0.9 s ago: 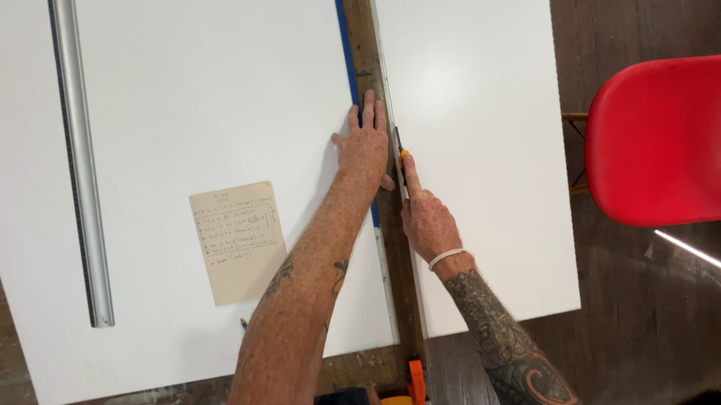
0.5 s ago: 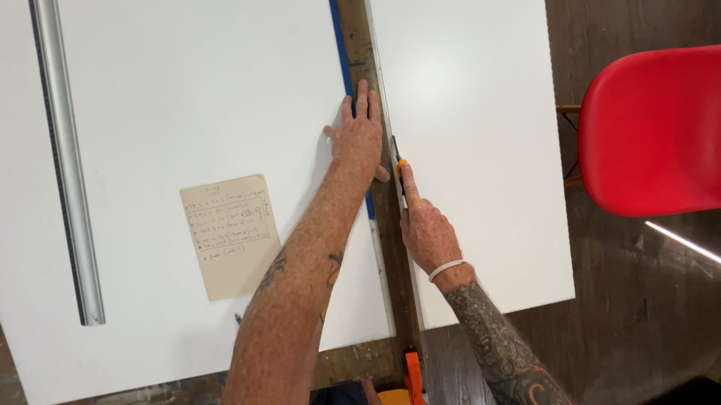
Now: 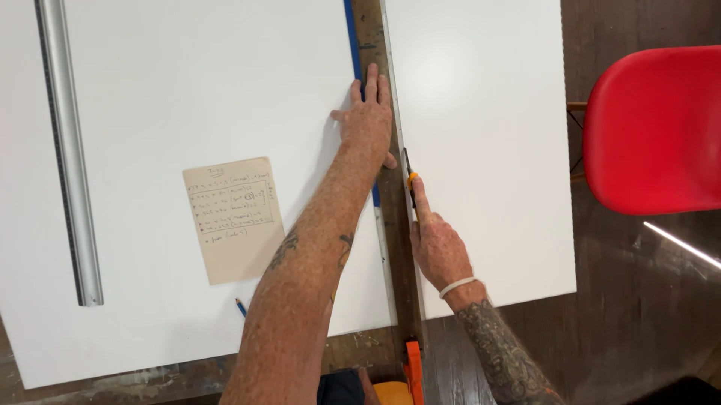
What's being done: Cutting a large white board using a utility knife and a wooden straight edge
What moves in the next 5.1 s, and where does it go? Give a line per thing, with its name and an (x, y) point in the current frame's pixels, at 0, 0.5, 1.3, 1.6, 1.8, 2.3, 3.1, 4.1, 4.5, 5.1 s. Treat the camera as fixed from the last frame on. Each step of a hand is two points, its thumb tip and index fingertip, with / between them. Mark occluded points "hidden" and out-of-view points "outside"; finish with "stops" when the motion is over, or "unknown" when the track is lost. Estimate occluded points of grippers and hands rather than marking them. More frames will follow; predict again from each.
yellow and black utility knife: (413, 191) (418, 224) (425, 264) (426, 282) (427, 287) (431, 311) (440, 357) outside (449, 380) (338, 384)
left hand: (395, 170)/(381, 76) (396, 171)/(382, 78) (396, 165)/(383, 77) (397, 165)/(385, 78) (397, 166)/(383, 81) (396, 167)/(383, 93) (393, 165)/(361, 123) (398, 170)/(387, 80) (418, 293)/(407, 258) (368, 393)/(360, 390)
right hand: (416, 226)/(418, 178) (421, 258)/(422, 212) (426, 301)/(430, 257) (430, 321)/(431, 276) (429, 326)/(432, 283) (434, 353)/(435, 311) (451, 402)/(444, 353) outside (435, 402)/(455, 380) outside/(427, 374)

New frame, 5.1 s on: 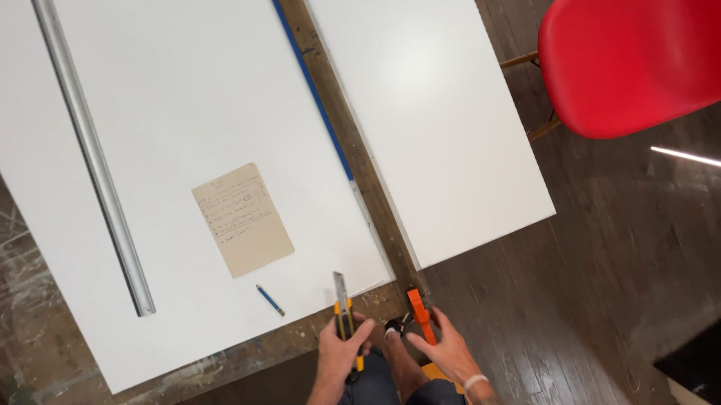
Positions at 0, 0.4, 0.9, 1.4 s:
yellow and black utility knife: (345, 318) (330, 374) (333, 404) (301, 401)
orange spring clamp: (421, 314) (419, 309) (429, 337) (324, 388)
left hand: (370, 320)/(365, 321) (353, 367)/(348, 369) (355, 401)/(352, 392) (327, 390)/(324, 394)
right hand: (410, 333)/(431, 308) (410, 325)/(421, 333) (420, 351)/(427, 361) outside/(330, 372)

